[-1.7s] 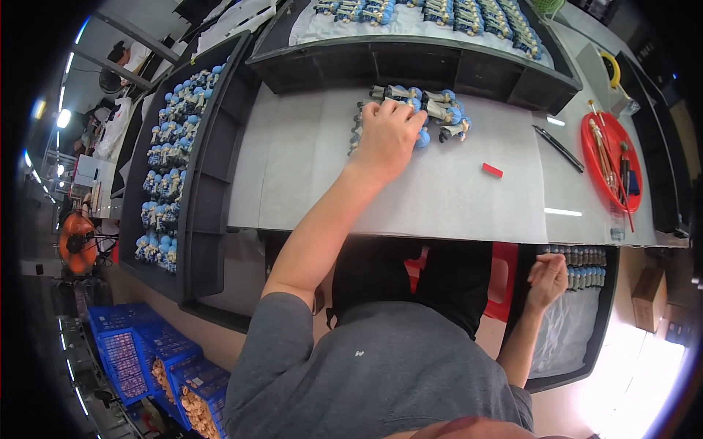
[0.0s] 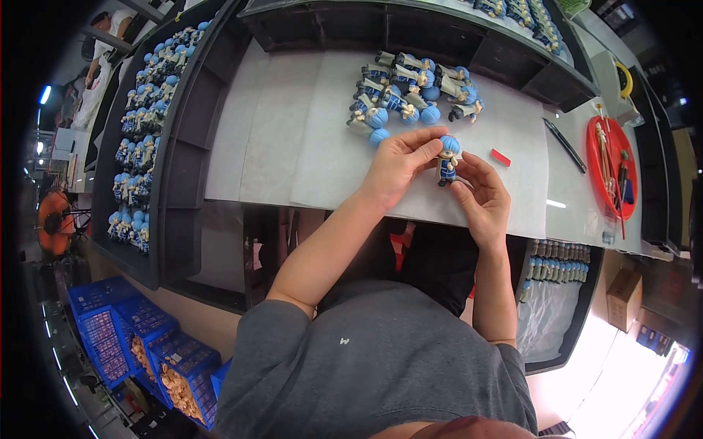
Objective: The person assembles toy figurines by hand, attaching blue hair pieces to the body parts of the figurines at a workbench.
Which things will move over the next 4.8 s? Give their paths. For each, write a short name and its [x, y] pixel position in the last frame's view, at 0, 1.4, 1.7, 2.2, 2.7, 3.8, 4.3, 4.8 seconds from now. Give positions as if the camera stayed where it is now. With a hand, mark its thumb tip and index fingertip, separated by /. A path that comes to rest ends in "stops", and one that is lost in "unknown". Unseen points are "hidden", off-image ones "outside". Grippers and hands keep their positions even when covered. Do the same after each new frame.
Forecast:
blue-haired toy figurine: [448, 161] [455, 157] [455, 158] [451, 161] [451, 167] [560, 288] [527, 293] hidden
left hand: [437, 142]/[447, 131] [435, 149]/[444, 131] [435, 149]/[447, 131] [434, 151]/[445, 132] [434, 152]/[446, 132] [424, 148]/[433, 133] [431, 156]/[441, 145] [368, 142]/[388, 129]
right hand: [453, 185]/[463, 154] [451, 181]/[475, 148] [450, 184]/[473, 150] [444, 188]/[467, 153] [442, 189]/[465, 156] [553, 295]/[561, 292] [524, 294]/[528, 291] [550, 257]/[559, 248]

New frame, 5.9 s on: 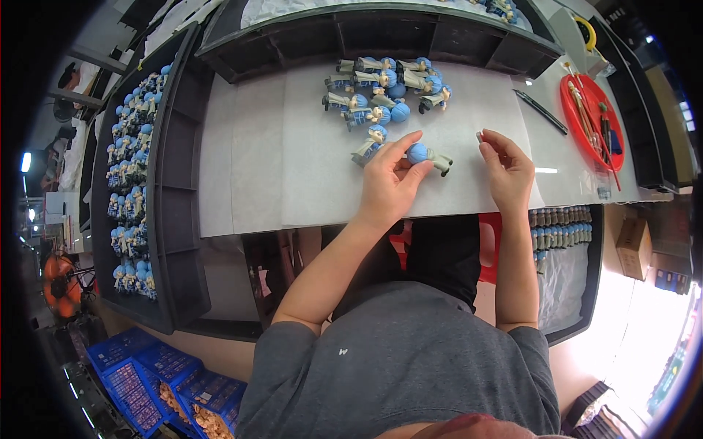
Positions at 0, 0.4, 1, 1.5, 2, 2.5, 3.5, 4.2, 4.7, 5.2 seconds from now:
blue-haired toy figurine: [428, 158] [432, 162] [439, 174] [438, 174] [438, 174] [437, 175] [437, 176] [429, 155] [425, 159] [426, 162]
small red block: [480, 137] [479, 150] [443, 159] [446, 161] [451, 158] [451, 160] [449, 162] [478, 137] stops
left hand: [433, 166]/[420, 138] [444, 179]/[424, 151] [444, 191]/[439, 166] [446, 190]/[438, 165] [444, 192]/[437, 167] [445, 191]/[437, 167] [443, 190]/[436, 168] [404, 137]/[417, 134] [405, 141]/[411, 134] [410, 143]/[415, 136]
right hand: [482, 146]/[484, 133] [483, 157]/[484, 145] [455, 162]/[453, 155] [459, 161]/[464, 147] [463, 156]/[471, 146] [458, 160]/[467, 154] [459, 158]/[469, 151] [453, 162]/[447, 150] [447, 169]/[440, 157] [445, 173]/[438, 154]

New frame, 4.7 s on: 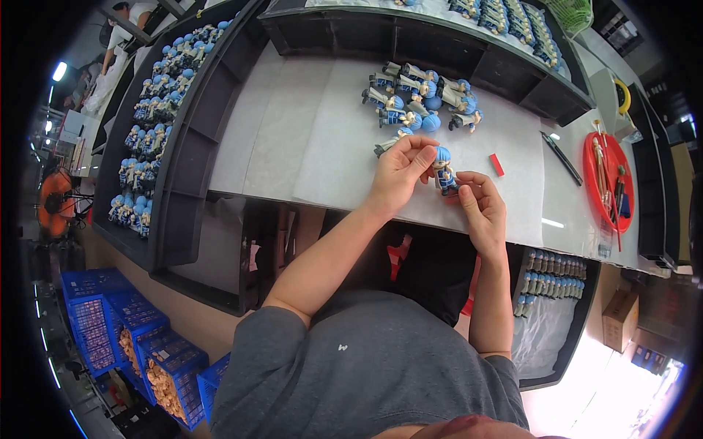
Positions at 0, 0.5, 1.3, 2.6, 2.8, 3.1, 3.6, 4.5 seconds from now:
blue-haired toy figurine: [444, 171] [443, 173] [446, 173] [456, 173] [455, 172] [462, 170] [590, 273] [527, 301]
left hand: [430, 150]/[437, 145] [434, 152]/[440, 148] [431, 149]/[446, 154] [436, 171]/[448, 149] [435, 170]/[448, 148] [440, 175]/[454, 151] [438, 165]/[445, 183] [409, 149]/[417, 165]
right hand: [462, 187]/[458, 175] [459, 190]/[457, 171] [455, 193]/[453, 176] [474, 203]/[480, 166] [469, 194]/[477, 166] [460, 188]/[469, 173] [586, 280]/[594, 277] [527, 305]/[532, 305]

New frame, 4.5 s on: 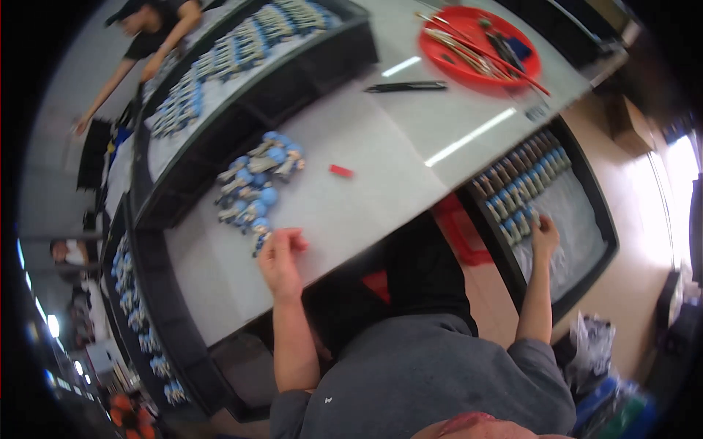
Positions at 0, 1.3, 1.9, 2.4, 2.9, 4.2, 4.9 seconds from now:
blue-haired toy figurine: [534, 218] hidden hidden hidden [529, 232] stops
blue-haired toy figurine: [261, 236] [267, 240] [293, 218] [288, 225] stops
left hand: [282, 230]/[302, 232] [291, 232]/[270, 223] [306, 217]/[302, 206] [287, 222]/[285, 203] [273, 222]/[275, 200] [286, 219]/[284, 200] [278, 221]/[276, 203]
right hand: [535, 223]/[541, 218] [315, 225]/[306, 206] [310, 221]/[308, 190] [312, 229]/[307, 201] [307, 233]/[303, 207] [314, 217]/[307, 207] [312, 219]/[302, 211]

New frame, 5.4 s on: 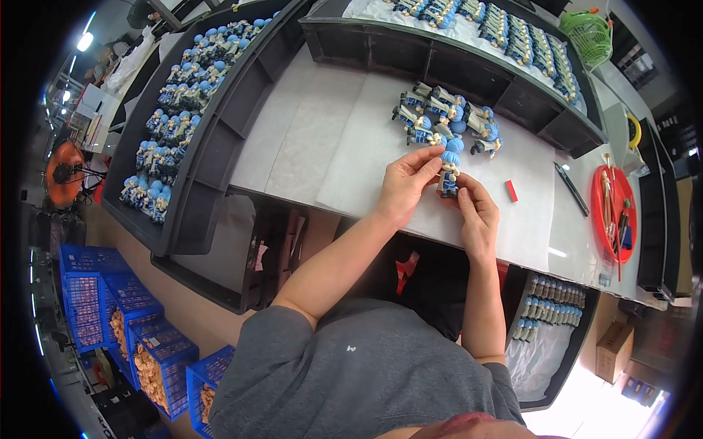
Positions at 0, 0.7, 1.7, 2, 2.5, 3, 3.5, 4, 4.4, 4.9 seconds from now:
blue-haired toy figurine: [449, 175] [459, 171] [466, 180] [465, 182] [465, 183] [467, 188] [464, 186] [466, 194] stops
small red block: [512, 191] [512, 191] [470, 182] [475, 185] [473, 191] [506, 187] [474, 191] [519, 187] [521, 193] [521, 193]
left hand: [437, 160]/[445, 148] [447, 175]/[449, 156] [461, 189]/[464, 176] [460, 191]/[463, 177] [460, 192]/[462, 178] [457, 187]/[463, 176] [458, 188]/[465, 177] [455, 178]/[465, 171] [450, 170]/[461, 169] [459, 178]/[466, 171]
right hand: [463, 189]/[454, 174] [504, 190]/[514, 172] [477, 184]/[487, 181] [481, 189]/[492, 188] [477, 193]/[487, 193] [508, 191]/[520, 195] [477, 192]/[488, 197] [522, 193]/[527, 188] [472, 207]/[470, 187] [474, 208]/[478, 186]

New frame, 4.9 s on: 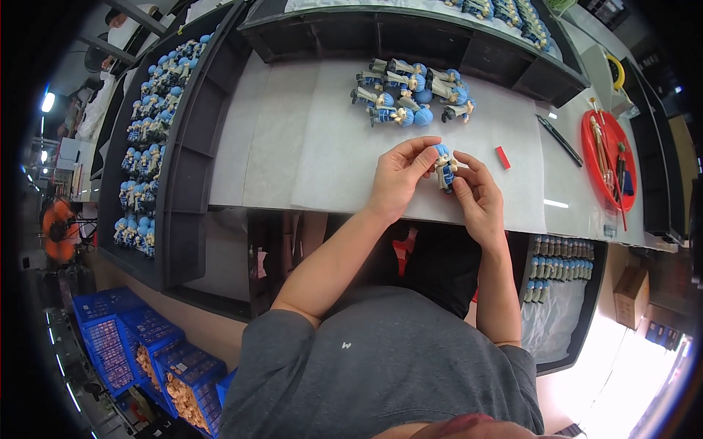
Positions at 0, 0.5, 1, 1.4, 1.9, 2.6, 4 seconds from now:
blue-haired toy figurine: [445, 167] [445, 161] [448, 154] [448, 155] [450, 165] [450, 170] [539, 290]
small red block: [503, 157] [503, 157] [463, 161] [490, 153] [495, 156] stops
left hand: [432, 151]/[440, 141] [435, 159]/[442, 147] [443, 167]/[441, 151] [434, 159]/[436, 147] [433, 158]/[442, 138] [435, 175]/[439, 139] [406, 162]/[418, 146]
right hand: [456, 179]/[456, 155] [496, 162]/[504, 145] [469, 164]/[474, 155] [495, 154]/[505, 154] [464, 177]/[469, 155] [459, 186]/[467, 162] [545, 290]/[551, 293]

